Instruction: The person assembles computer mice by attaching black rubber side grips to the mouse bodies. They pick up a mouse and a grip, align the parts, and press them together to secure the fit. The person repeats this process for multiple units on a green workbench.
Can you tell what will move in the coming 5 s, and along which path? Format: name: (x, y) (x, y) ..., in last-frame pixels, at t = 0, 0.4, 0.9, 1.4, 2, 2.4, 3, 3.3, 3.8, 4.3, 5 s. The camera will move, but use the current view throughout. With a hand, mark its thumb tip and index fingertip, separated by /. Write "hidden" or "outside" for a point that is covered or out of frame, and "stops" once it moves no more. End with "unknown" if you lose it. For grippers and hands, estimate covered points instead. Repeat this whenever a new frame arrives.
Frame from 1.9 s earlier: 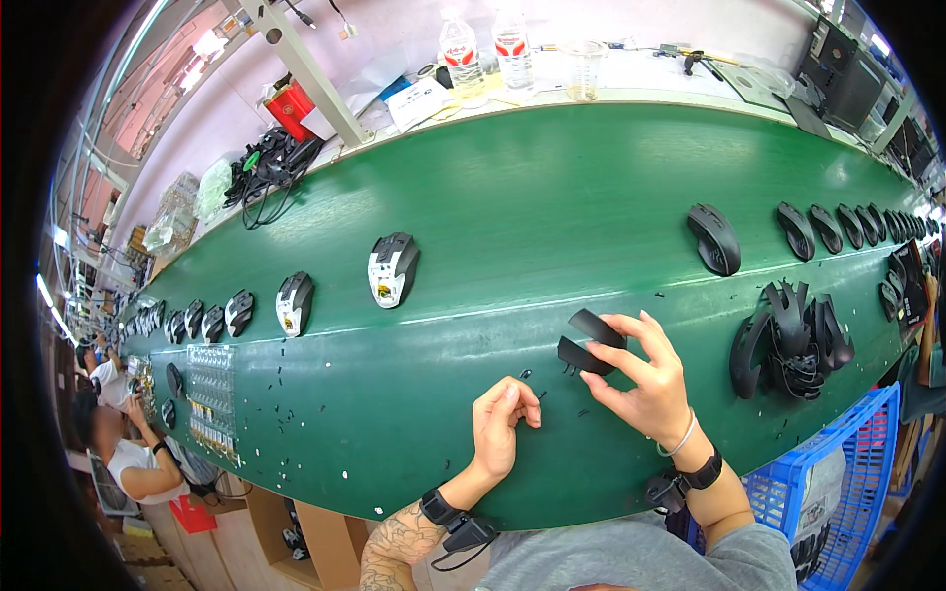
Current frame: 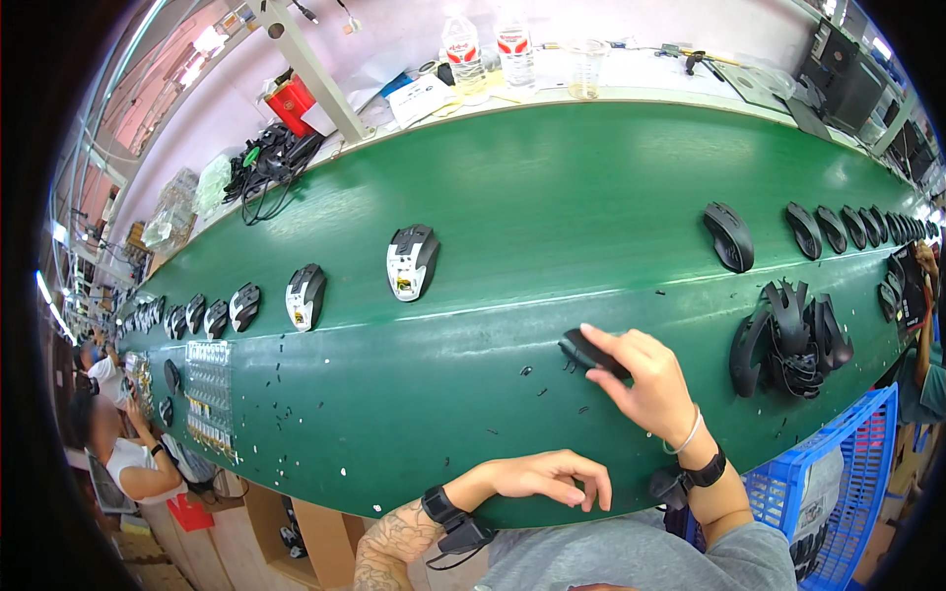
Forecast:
black mouse top cover: (588, 353) (524, 430) (602, 299) (428, 480) (570, 316) (665, 251) (584, 380) (567, 393) (575, 339) (593, 315) (537, 362)
black and white mouse body: (411, 262) (411, 262) (411, 262) (411, 262) (411, 262) (411, 262) (411, 262) (411, 262) (411, 262) (501, 317) (502, 359)
left hand: (582, 505)/(602, 507) (579, 533)/(616, 517) (582, 535)/(620, 511) (592, 528)/(577, 519) (603, 525)/(613, 516) (605, 523)/(613, 513) (520, 388)/(533, 386) (522, 389)/(535, 395) (467, 272)/(417, 249) (469, 289)/(474, 285) (489, 344)/(508, 322)
right hand: (597, 375)/(587, 324) (553, 443)/(523, 421) (605, 319)/(597, 284) (448, 490)/(419, 471) (572, 337)/(569, 304) (667, 266)/(669, 235) (575, 404)/(561, 353) (562, 421)/(544, 360) (590, 371)/(587, 311) (591, 351)/(617, 294) (552, 401)/(568, 348)

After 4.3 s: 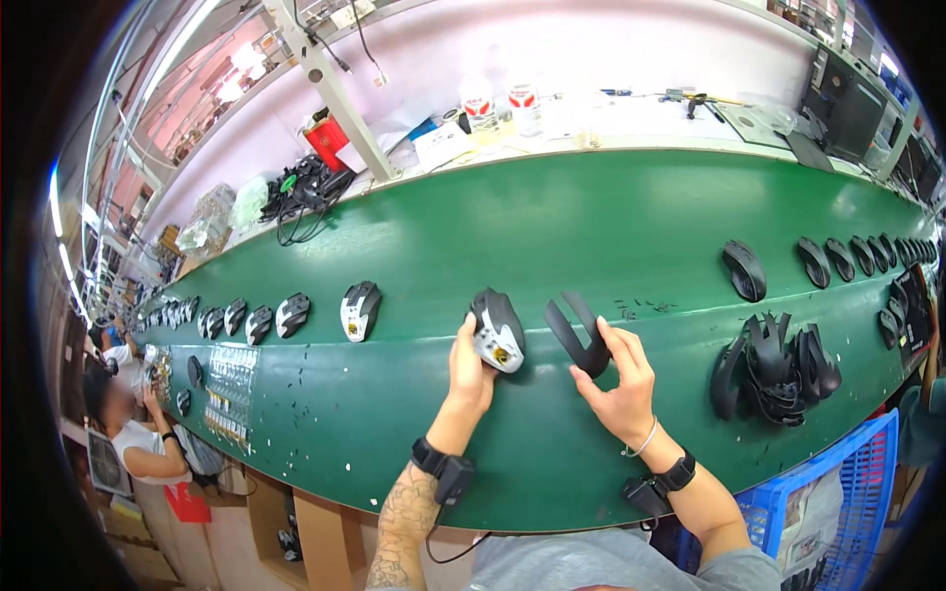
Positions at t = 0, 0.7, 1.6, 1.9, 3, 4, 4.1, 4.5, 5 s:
black mouse top cover: (581, 338) (531, 377) (534, 368) (532, 366) (572, 319) (568, 322) (568, 322) (567, 323) (531, 367)
black and white mouse body: (498, 331) (506, 360) (521, 357) (523, 356) (558, 340) (561, 339) (562, 339) (563, 338) (529, 375)
left hand: (480, 314)/(485, 312) (492, 360)/(511, 344) (535, 379)/(521, 351) (531, 374)/(520, 349) (552, 298)/(565, 302) (702, 261)/(674, 249) (723, 262)/(696, 249) (529, 295)/(562, 286) (493, 353)/(518, 345)
right hand: (579, 370)/(601, 320) (543, 412)/(558, 365) (550, 407)/(560, 359) (552, 404)/(561, 359) (571, 354)/(590, 318) unknown

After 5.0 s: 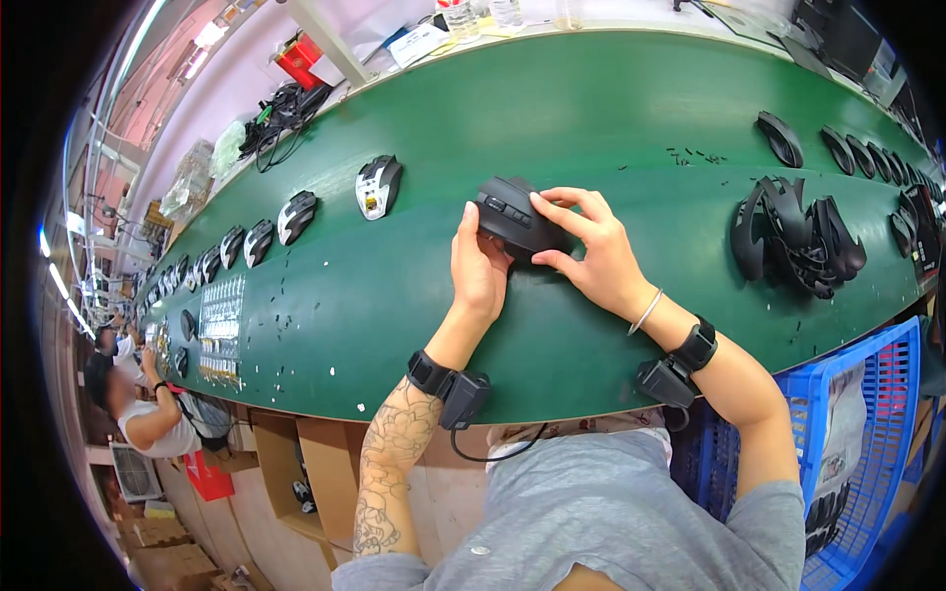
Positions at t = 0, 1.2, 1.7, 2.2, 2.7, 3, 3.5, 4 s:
black mouse top cover: (522, 219) (513, 215) (528, 206) (587, 168) (587, 136) stops
black and white mouse body: (519, 219) (510, 216) (524, 212) (585, 173) (588, 137) stops
left hand: (476, 204)/(505, 198) (445, 209)/(478, 201) (436, 207)/(497, 214) (467, 209)/(524, 219) (485, 213)/(535, 224) (507, 216)/(548, 227) (543, 194)/(570, 215) (589, 213)/(593, 203)
right hand: (543, 260)/(536, 198) (556, 206)/(562, 228) (555, 214)/(557, 197) (595, 169)/(621, 165) (625, 166)/(632, 141) (720, 180)/(719, 155) (761, 173)/(744, 133) (633, 250)/(570, 198)

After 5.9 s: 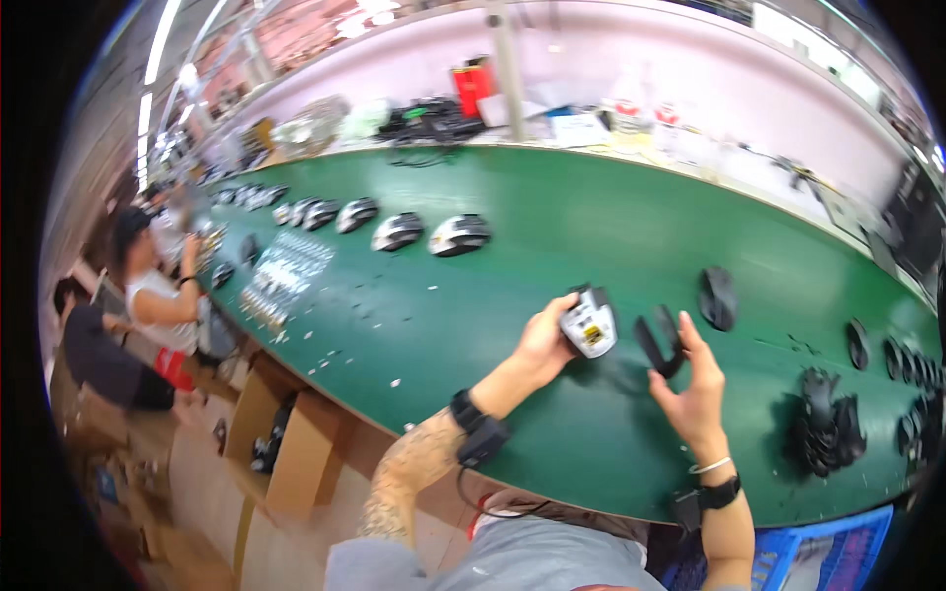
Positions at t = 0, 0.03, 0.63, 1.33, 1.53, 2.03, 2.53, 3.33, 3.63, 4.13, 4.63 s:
black and white mouse body: (588, 322) (591, 326) (618, 343) (613, 347) (618, 345) (624, 349) (637, 352) (675, 280) stops
black mouse top cover: (662, 346) (662, 344) (626, 345) (617, 345) (622, 343) (626, 348) (640, 351) (676, 281) stops
black mouse top cover: hidden hidden hidden hidden hidden hidden hidden hidden hidden (810, 405) (749, 327)
left hand: (579, 286)/(600, 293) (578, 293)/(599, 300) (597, 330)/(609, 326) (637, 355)/(604, 316) (637, 349)/(607, 315) (599, 313)/(624, 322) (606, 315)/(639, 325) (607, 337)/(628, 333) (615, 351)/(632, 345) (617, 352)/(634, 344) (618, 340)/(635, 332)
right hand: (663, 372)/(685, 317) (662, 373)/(687, 316) (620, 396)/(652, 346) (665, 365)/(660, 351) (677, 356)/(663, 373) (674, 365)/(672, 366) (655, 382)/(678, 331) (722, 342)/(730, 315) (795, 391)/(805, 374) (817, 391)/(826, 384) (749, 368)/(769, 314)

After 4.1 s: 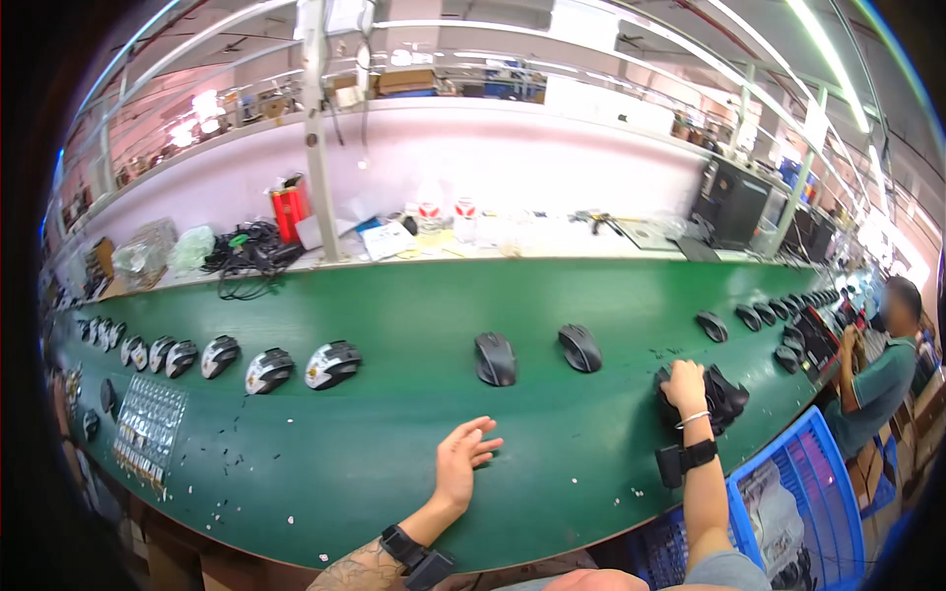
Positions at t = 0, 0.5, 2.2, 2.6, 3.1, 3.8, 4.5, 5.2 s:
black and white mouse body: (333, 365) (333, 365) (458, 426) (475, 427) (485, 426) (479, 429) (465, 425) (476, 427)
black mouse top cover: (668, 393) (578, 364) (514, 411) (482, 436) (489, 434) (480, 437) (466, 432) (476, 433)
left hand: (475, 430)/(486, 420) (471, 420)/(482, 409) (439, 405)/(450, 408) (437, 420)/(465, 416) (494, 440)/(471, 423) (492, 445)/(456, 422) (465, 433)/(456, 415) (426, 418)/(462, 414)
right hand: (668, 380)/(674, 371) (593, 394)/(591, 347) (520, 439)/(524, 386) (494, 462)/(503, 417) (500, 460)/(505, 416) (496, 468)/(498, 419) (502, 437)/(506, 452) (495, 466)/(499, 405)

